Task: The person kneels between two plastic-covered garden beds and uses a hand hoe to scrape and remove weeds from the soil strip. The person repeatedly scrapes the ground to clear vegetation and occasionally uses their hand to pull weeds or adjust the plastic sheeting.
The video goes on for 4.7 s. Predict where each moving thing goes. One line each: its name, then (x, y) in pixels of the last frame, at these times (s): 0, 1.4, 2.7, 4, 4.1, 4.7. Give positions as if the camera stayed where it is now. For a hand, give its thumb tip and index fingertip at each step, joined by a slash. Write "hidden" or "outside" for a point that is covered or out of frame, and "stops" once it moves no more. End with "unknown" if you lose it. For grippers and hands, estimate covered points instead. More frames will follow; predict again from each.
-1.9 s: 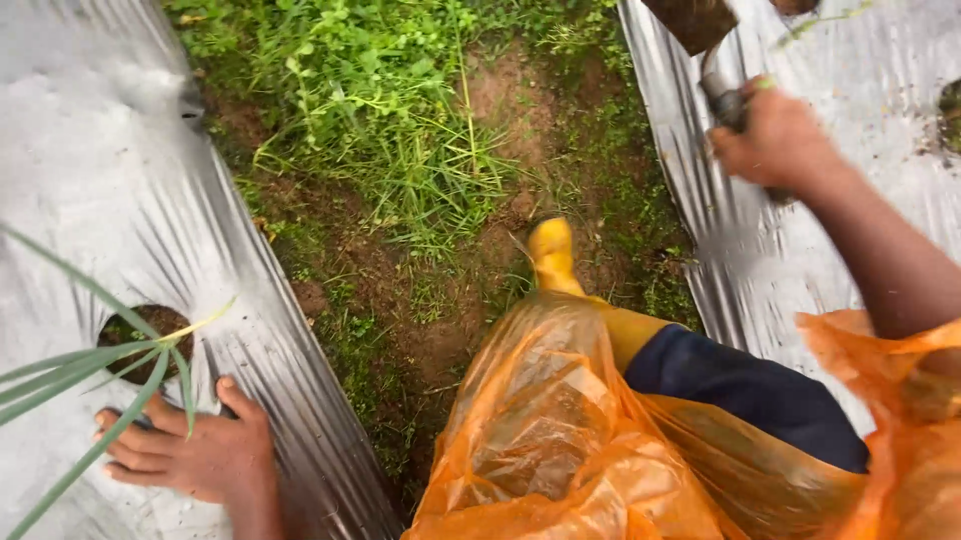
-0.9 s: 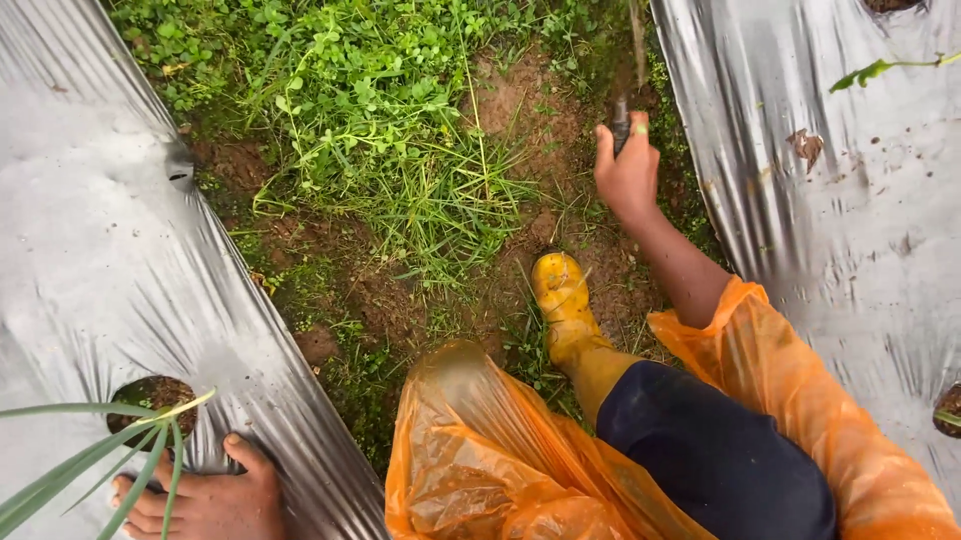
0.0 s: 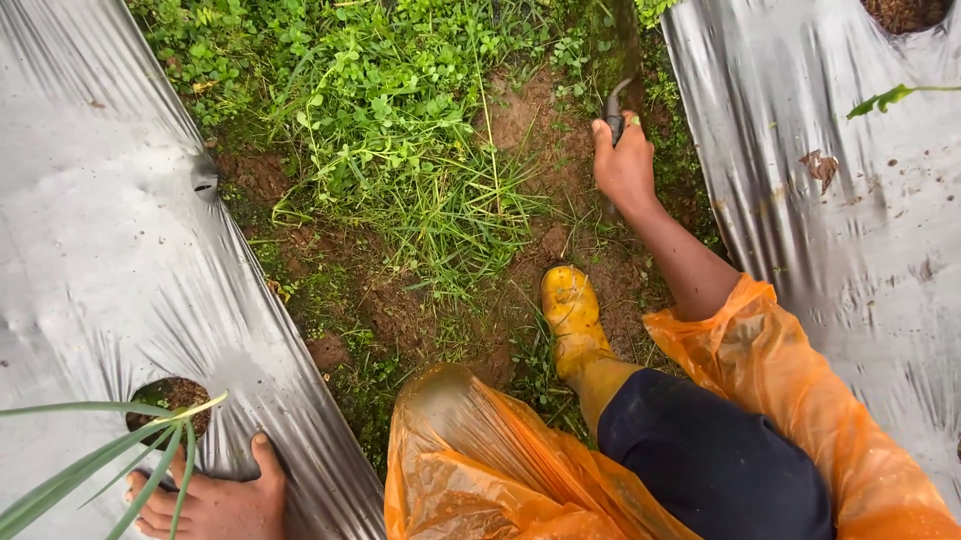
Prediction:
broad-bladed weeding knife with dark handle: (626, 63) (603, 74) (610, 74) (612, 127) (612, 129) (620, 97)
left hand: (257, 432)/(171, 457) (251, 437)/(179, 450) (250, 435)/(186, 438) (249, 430)/(173, 443) (250, 430)/(169, 446) (248, 431)/(177, 444)
right hand: (597, 124)/(603, 132) (580, 135)/(582, 146) (589, 127)/(585, 139) (595, 196)/(589, 219) (595, 198)/(587, 223) (604, 149)/(593, 176)

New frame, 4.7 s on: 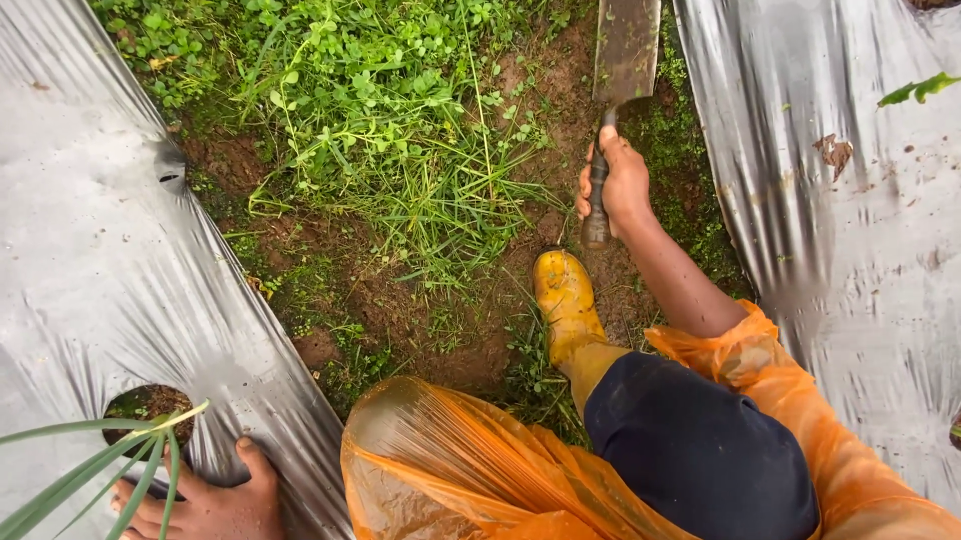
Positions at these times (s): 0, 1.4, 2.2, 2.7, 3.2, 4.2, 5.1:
broad-bladed weeding knife with dark handle: (623, 72) (625, 96) (628, 66) (629, 67) (633, 54) (550, 93) (550, 109)
right hand: (605, 129)/(592, 158) (598, 171)/(588, 194) (602, 140)/(598, 162) (608, 138)/(602, 160) (611, 113)/(604, 141) (562, 150)/(562, 185) (562, 164)/(557, 195)

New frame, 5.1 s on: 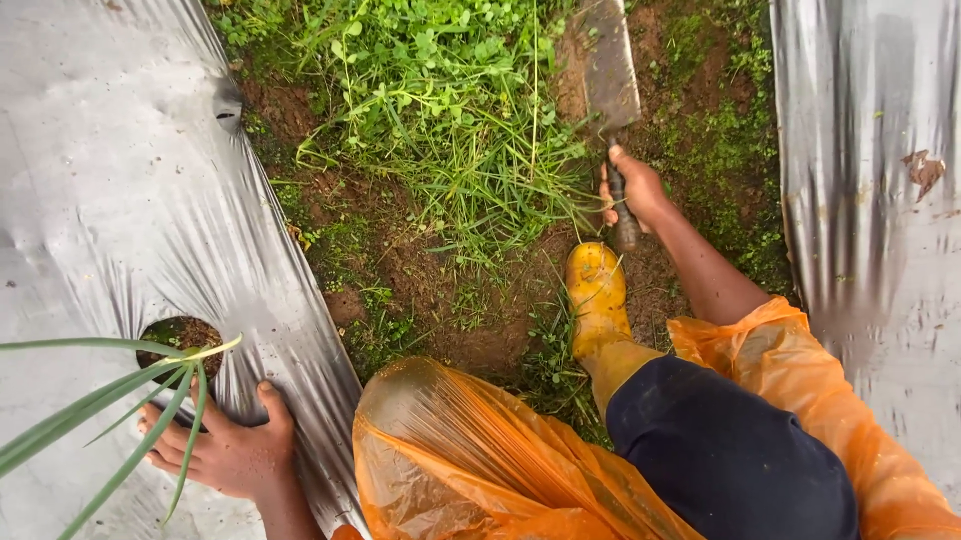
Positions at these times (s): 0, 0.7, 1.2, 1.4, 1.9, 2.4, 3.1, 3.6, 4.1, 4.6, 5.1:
broad-bladed weeding knife with dark handle: (610, 87) (645, 54) (636, 43) (591, 60) (605, 53) (587, 65) (583, 69) (568, 100) (568, 93) (578, 59) (552, 91)
right hand: (613, 146)/(603, 179) (635, 110)/(633, 115) (624, 93)/(614, 101) (596, 117)/(587, 128) (602, 101)/(592, 108) (603, 118)/(595, 116) (595, 118)/(586, 129) (594, 149)/(591, 153) (593, 145)/(587, 136) (586, 101)/(581, 117) (568, 132)/(569, 142)

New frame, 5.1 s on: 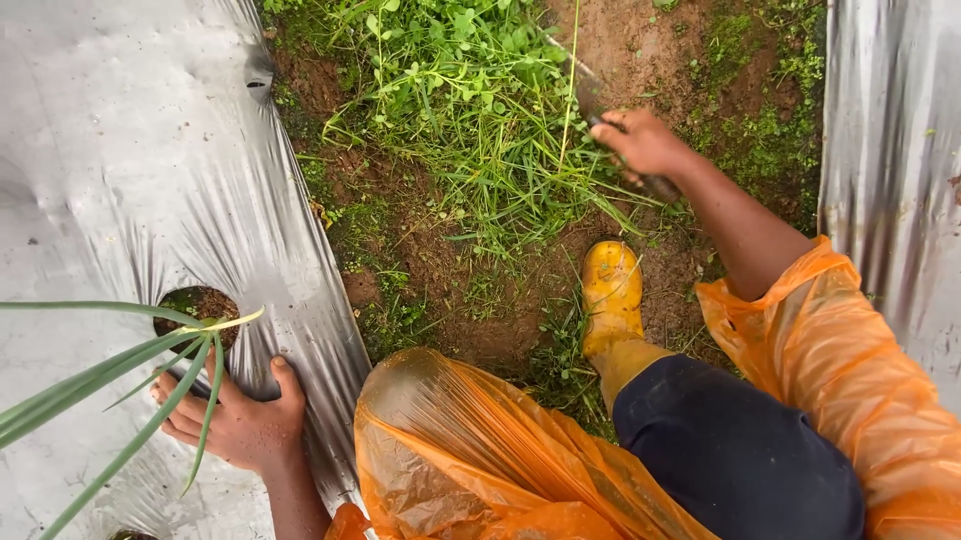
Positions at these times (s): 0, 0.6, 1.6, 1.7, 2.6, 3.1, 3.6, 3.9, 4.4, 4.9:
broad-bladed weeding knife with dark handle: (586, 90) (585, 75) (575, 79) (566, 112) (593, 243) (661, 140) (617, 123) (632, 68) (564, 89) (556, 108)
clump of green weeds and grass: (485, 105) (483, 107) (484, 113) (478, 114) (466, 177) (486, 157) stops
right hand: (598, 133)/(597, 143) (607, 118)/(605, 118) (585, 123)/(585, 112) (580, 143)/(581, 130) (605, 259)/(602, 257) (663, 202)/(662, 215) (636, 188)/(631, 199) (645, 124)/(637, 140) (595, 147)/(595, 157) (581, 164)/(583, 175)

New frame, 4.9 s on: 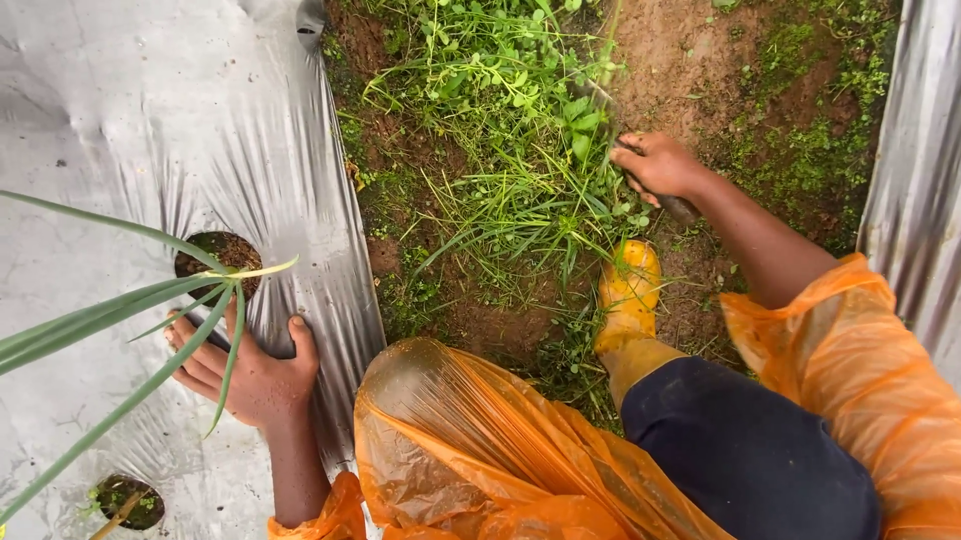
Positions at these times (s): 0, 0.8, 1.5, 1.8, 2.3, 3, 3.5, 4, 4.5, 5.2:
broad-bladed weeding knife with dark handle: (601, 98) (607, 97) (599, 106) (614, 194) (644, 190) (656, 82) (647, 88) (640, 71) (692, 39) (586, 172)
long yellow-green stalk: (608, 57) (608, 57) (608, 57) (608, 57) (608, 57) (608, 57) (608, 57) (608, 57) (670, 95) (561, 111)
right hand: (618, 157)/(617, 170) (631, 170)/(641, 173) (633, 172)/(642, 171) (621, 216)/(616, 181) (647, 239)/(666, 242) (670, 142)/(666, 165) (650, 153)/(650, 175) (644, 137)/(644, 157) (687, 114)/(707, 108) (610, 194)/(619, 187)

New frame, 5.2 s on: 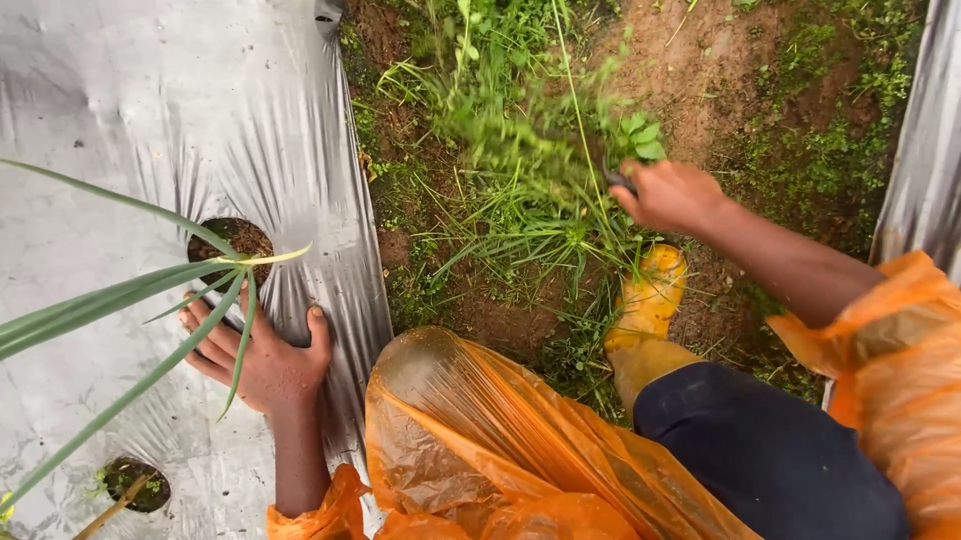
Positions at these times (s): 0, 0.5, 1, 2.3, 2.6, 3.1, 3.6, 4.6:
broad-bladed weeding knife with dark handle: (598, 168) (646, 56) (625, 36) (618, 54) (630, 47) (577, 25) (577, 45) (568, 77)
long yellow-green stalk: (577, 105) (764, 54) (788, 20) stops
left hand: (311, 308)/(244, 284) (310, 306)/(243, 283) (313, 306)/(243, 280) (313, 303)/(245, 272) (311, 301)/(245, 275) (307, 303)/(223, 286) stops
right hand: (621, 191)/(630, 184) (679, 115)/(700, 123) (641, 79)/(643, 105) (650, 111)/(666, 134) (646, 101)/(646, 127) (596, 87)/(599, 114) (600, 98)/(619, 126) (604, 129)/(619, 137)

